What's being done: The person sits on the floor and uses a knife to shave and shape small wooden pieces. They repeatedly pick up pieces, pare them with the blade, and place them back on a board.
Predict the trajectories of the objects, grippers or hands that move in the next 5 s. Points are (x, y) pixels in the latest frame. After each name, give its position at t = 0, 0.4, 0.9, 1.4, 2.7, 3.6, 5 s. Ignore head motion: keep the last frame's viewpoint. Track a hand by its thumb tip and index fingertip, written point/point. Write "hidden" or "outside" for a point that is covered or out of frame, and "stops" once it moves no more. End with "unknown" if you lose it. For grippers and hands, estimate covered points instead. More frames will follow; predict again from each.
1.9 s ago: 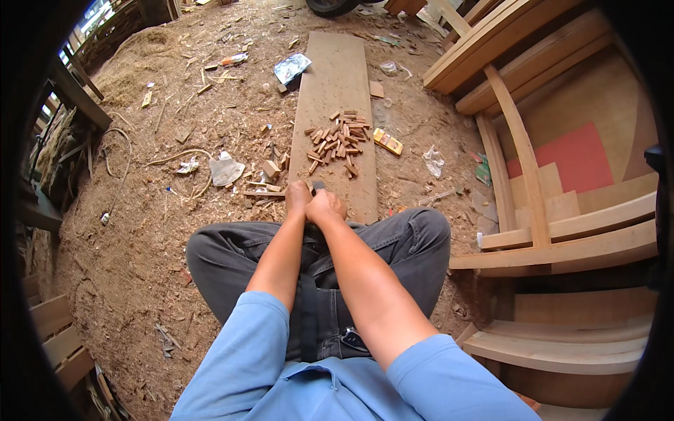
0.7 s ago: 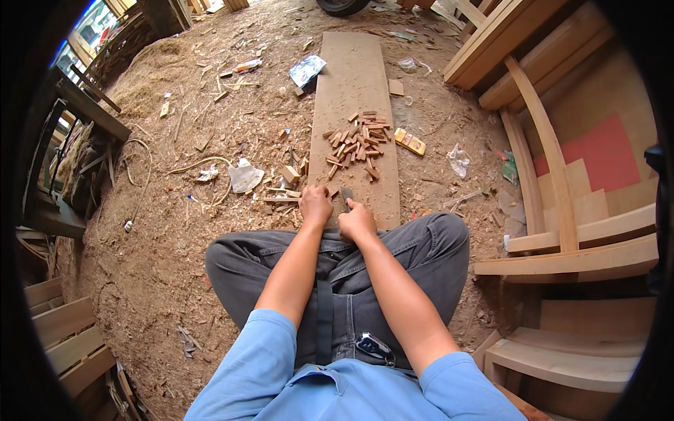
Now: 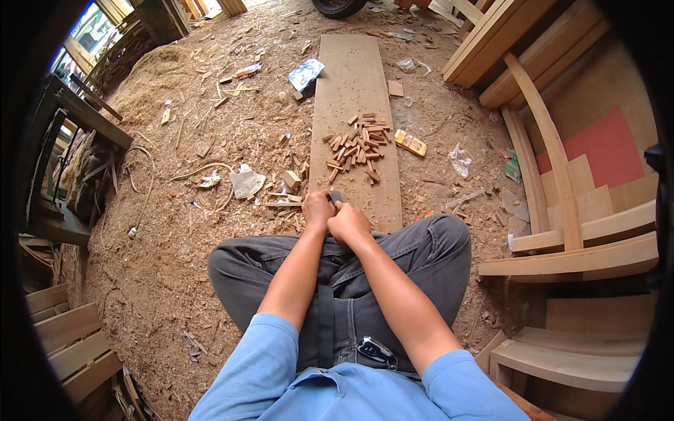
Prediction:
wooden-handled chisel-like knife: (337, 200) (337, 199) (336, 197) (336, 197) (339, 201) (344, 199) (362, 176)
small wooden peg: (327, 197) (327, 195) (326, 195) (328, 194) (330, 193) (332, 197) (327, 183)
left hand: (331, 200)/(327, 196) (331, 199)/(327, 198) (330, 198)/(327, 198) (330, 198)/(327, 197) (329, 199)/(326, 198) (329, 200)/(327, 199) (326, 181)/(322, 179)
right hand: (337, 217)/(339, 208) (335, 215)/(337, 209) (335, 212)/(338, 208) (333, 208)/(338, 208) (339, 212)/(342, 211) (339, 211)/(345, 206) (368, 164)/(359, 170)

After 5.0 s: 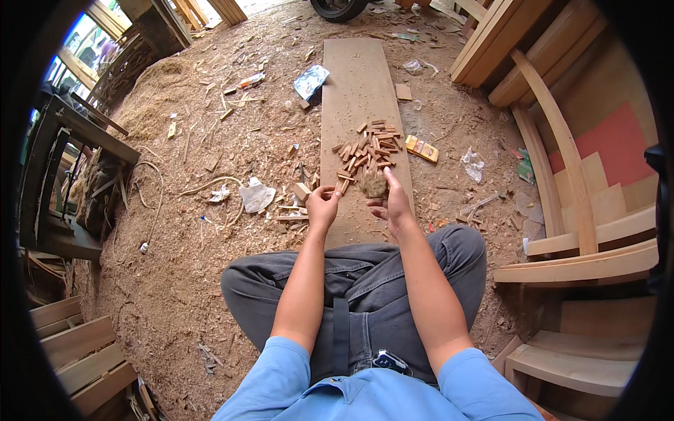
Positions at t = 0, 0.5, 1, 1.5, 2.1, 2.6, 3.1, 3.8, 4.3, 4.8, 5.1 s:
wooden-handled chisel-like knife: (374, 187) (387, 155) (362, 164) (372, 185) (356, 187) (351, 188) (350, 185) (350, 187) (348, 186) stops
small wooden peg: (338, 194) (348, 204) (353, 212) (355, 213) (356, 215) (357, 219) (356, 218) (355, 221) (355, 216) (352, 218) (350, 221)
left hand: (337, 193)/(334, 190) (345, 208)/(343, 203) (349, 216)/(348, 209) (352, 215)/(351, 210) (354, 219)/(352, 210) (353, 220)/(351, 209) (352, 221)/(351, 209) (353, 224)/(349, 213) (355, 215)/(351, 215) (349, 210)/(348, 213) (349, 210)/(347, 214)
right hand: (379, 175)/(371, 181) (377, 160)/(387, 160) (345, 164)/(364, 154) (366, 157)/(363, 165) (357, 162)/(356, 176) (348, 166)/(345, 177) (350, 163)/(345, 174) (346, 166)/(341, 174) stops

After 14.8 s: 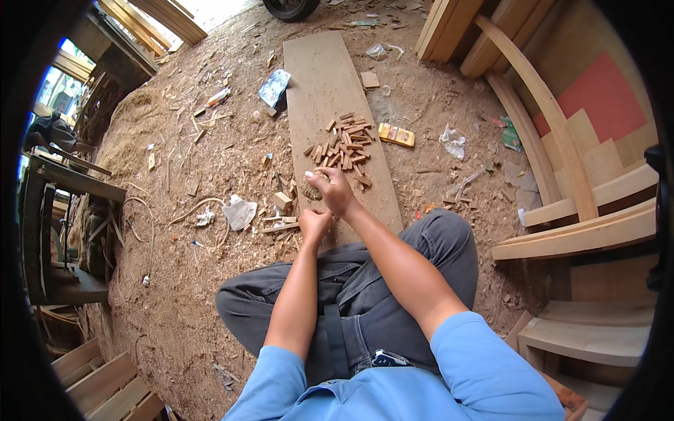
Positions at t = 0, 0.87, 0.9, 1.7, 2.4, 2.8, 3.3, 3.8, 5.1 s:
wooden-handled chisel-like knife: (314, 193) (313, 200) (314, 199) (314, 194) (331, 181) (371, 197) (346, 178) (337, 185) (315, 213)
small wooden peg: hidden hidden hidden hidden (300, 180) (277, 189) (276, 192) (290, 191) (277, 187)
left hand: (327, 213)/(326, 219) (328, 216)/(328, 222) (328, 216)/(327, 221) (329, 212)/(327, 219) (295, 183)/(297, 186) (271, 200)/(272, 188) (278, 201)/(274, 189) (291, 199)/(288, 190) (277, 196)/(275, 189)
right hand: (308, 177)/(307, 183) (307, 180)/(307, 189) (308, 180)/(308, 188) (307, 177)/(307, 182) (325, 163)/(329, 164) (372, 186)/(374, 194) (348, 203)/(346, 191) (332, 205)/(327, 158) (316, 233)/(301, 197)

